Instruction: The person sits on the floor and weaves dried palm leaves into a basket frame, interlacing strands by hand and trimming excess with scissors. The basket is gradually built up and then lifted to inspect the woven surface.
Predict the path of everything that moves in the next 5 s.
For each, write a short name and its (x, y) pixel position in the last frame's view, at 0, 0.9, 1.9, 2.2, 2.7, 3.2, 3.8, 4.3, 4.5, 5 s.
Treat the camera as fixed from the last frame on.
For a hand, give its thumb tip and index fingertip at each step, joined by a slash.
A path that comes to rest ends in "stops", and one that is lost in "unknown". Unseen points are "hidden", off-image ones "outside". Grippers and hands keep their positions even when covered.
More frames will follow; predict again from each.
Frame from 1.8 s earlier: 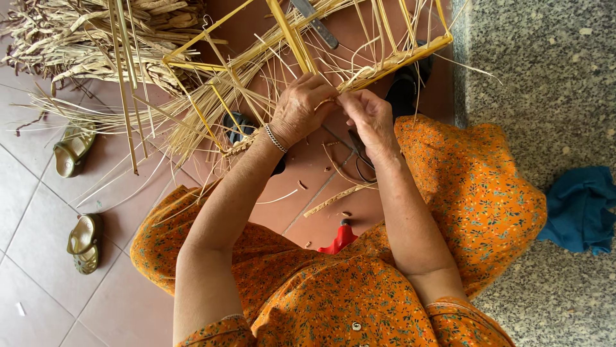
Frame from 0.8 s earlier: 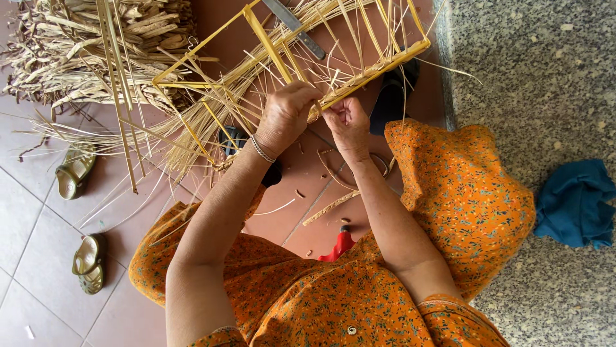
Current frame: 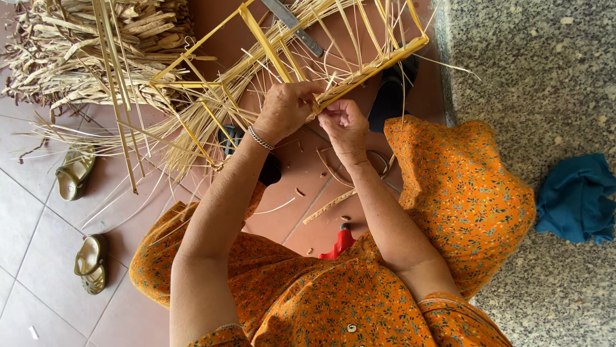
yellow wire basket frame, partly woven: (282, 73) (281, 70) (280, 71) (281, 72) (282, 72) (283, 72) (279, 72) (276, 66) (276, 70) (265, 69)
short dried leaf strip: (318, 104) (333, 108) (338, 106) (343, 105) (335, 103) (374, 101) (349, 101) (328, 109) (330, 113) (312, 113)
left hand: (316, 104)/(323, 91) (317, 109)/(315, 101) (316, 97)/(325, 85) (318, 99)/(324, 88) (323, 96)/(331, 92) (327, 91)/(329, 93) (331, 110)/(327, 94) (322, 90)/(317, 90) (321, 99)/(318, 96) (311, 107)/(312, 109)
right hand: (320, 114)/(329, 108) (342, 117)/(344, 115) (332, 101)/(338, 100) (333, 102)/(339, 100) (333, 103)/(342, 100) (335, 104)/(341, 97) (330, 106)/(335, 103) (339, 113)/(340, 116) (342, 119)/(339, 123) (315, 124)/(317, 125)

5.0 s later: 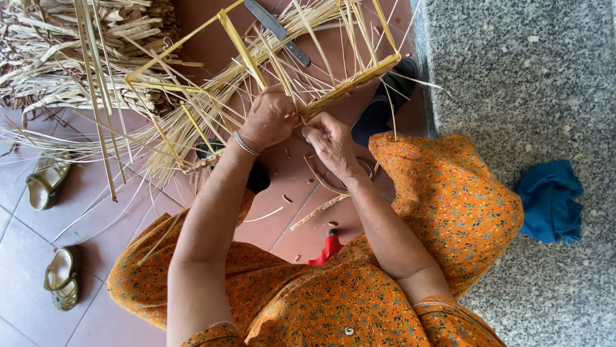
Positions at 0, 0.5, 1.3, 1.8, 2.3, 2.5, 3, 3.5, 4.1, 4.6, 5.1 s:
yellow wire basket frame, partly woven: (258, 77) (255, 84) (260, 108) stops
short dried leaf strip: (303, 120) (303, 125) (303, 134) stops
long wide dried leaf strip: (319, 209) (319, 209) (319, 209) (319, 209) (319, 209) (319, 209) (319, 209) (320, 194) (291, 187) (325, 182) (331, 186)
thin curved pale strand: (321, 180) (321, 180) (318, 173) (327, 178) (326, 157) (341, 159) (323, 147) stops
left hand: (302, 114)/(304, 116) (299, 128)/(302, 123) (274, 173)/(273, 165) (299, 195)/(298, 191) (313, 200)/(321, 202) (313, 205)/(316, 204) (319, 221)/(319, 211) (313, 217)/(309, 217) (286, 232)/(294, 228) (325, 211)/(326, 195) (337, 216)/(338, 211)
right hand: (306, 130)/(308, 131) (309, 162)/(313, 162) (331, 194)/(325, 188) (321, 194)/(318, 185) (319, 175)/(325, 159) (329, 168)/(331, 158) (348, 177)/(350, 172) (348, 171)/(349, 162) (320, 192)/(310, 184) (336, 207)/(334, 184) (351, 216)/(355, 198)

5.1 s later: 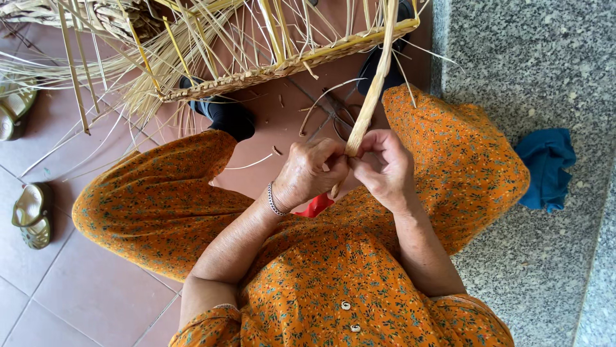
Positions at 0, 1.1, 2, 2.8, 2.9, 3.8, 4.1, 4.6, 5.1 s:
yellow wire basket frame, partly woven: (277, 31) (277, 31) (277, 31) (277, 31) (277, 31) (283, 10) stops
long wide dried leaf strip: (373, 96) (415, 93) (499, 94) (525, 127) (549, 125) (366, 55) (358, 56) (347, 56) (351, 42)
left hand: (342, 159)/(344, 153) (308, 157)/(309, 157) (360, 161)/(358, 162) (307, 184)/(310, 189) (302, 184)/(303, 190) (302, 71)/(306, 58) (304, 71)/(308, 66) (307, 73)/(307, 68) (309, 67)/(307, 70)

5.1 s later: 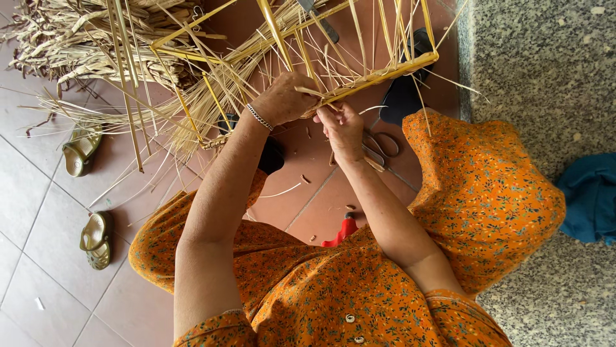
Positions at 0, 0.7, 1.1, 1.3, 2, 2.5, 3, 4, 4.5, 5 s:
long wide dried leaf strip: (322, 101) (318, 103) (327, 110) (327, 113) (421, 164) (330, 124) (330, 150) (320, 102) (337, 103) (329, 100)
left hand: (318, 101)/(317, 103) (317, 96)/(314, 96) (314, 115)/(317, 100) (322, 109)/(323, 89) (316, 105)/(311, 103) (320, 114)/(310, 100) (327, 103)/(328, 96) (327, 99)/(324, 89) (327, 102)/(326, 89) (322, 95)/(326, 75)
right hand: (320, 109)/(321, 107) (322, 112)/(323, 113) (324, 111)/(324, 111) (324, 115)/(325, 112) (371, 139)/(370, 126) (347, 148)/(352, 170) (334, 119)/(331, 146) (330, 111)/(336, 110) (326, 113)/(335, 108) (326, 115)/(331, 107)

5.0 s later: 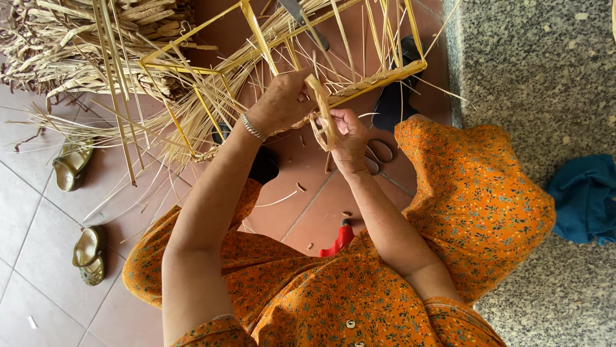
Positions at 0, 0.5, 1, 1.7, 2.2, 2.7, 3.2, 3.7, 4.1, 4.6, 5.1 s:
long wide dried leaf strip: (322, 106) (325, 124) (335, 125) (334, 119) (329, 124) (417, 147) (329, 128) (304, 90) (307, 95) (319, 102) (316, 106)
left hand: (315, 101)/(318, 82) (315, 111)/(317, 85) (314, 122)/(320, 97) (314, 113)/(315, 105) (316, 112)/(312, 107) (314, 112)/(319, 106) (305, 117)/(308, 106) (306, 81)/(305, 78) (316, 80)/(323, 85) (330, 102)/(329, 95) (325, 98)/(328, 92)
right hand: (320, 121)/(325, 113) (336, 150)/(339, 143) (338, 144)/(340, 122) (345, 124)/(350, 128) (340, 129)/(348, 128) (382, 150)/(373, 132) (339, 143)/(353, 163) (355, 106)/(352, 109) (336, 110)/(341, 108) (336, 111)/(342, 108) (348, 117)/(352, 120)

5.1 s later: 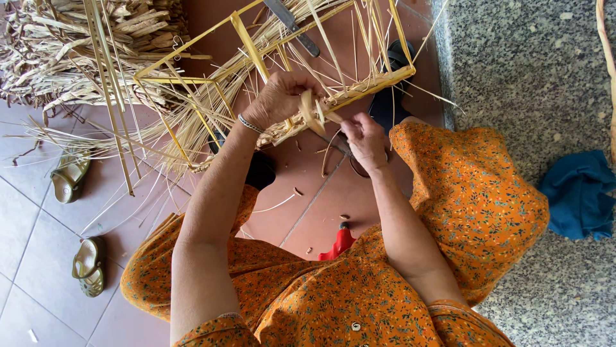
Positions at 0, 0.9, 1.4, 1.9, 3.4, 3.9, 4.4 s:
long wide dried leaf strip: (312, 112) (339, 119) (339, 119) (334, 127) (328, 110) (324, 113) (317, 145)
left hand: (321, 104)/(324, 97) (322, 119)/(328, 103) (317, 106)/(316, 110) (313, 115)/(315, 107) (300, 130)/(308, 79) (306, 135)/(319, 101) (303, 92)/(302, 87)
right hand: (344, 122)/(348, 124) (337, 120)/(340, 124) (340, 119)/(346, 124) (342, 143)/(347, 143) (346, 162)/(346, 164) (344, 149)/(350, 151) (340, 182)/(339, 177)

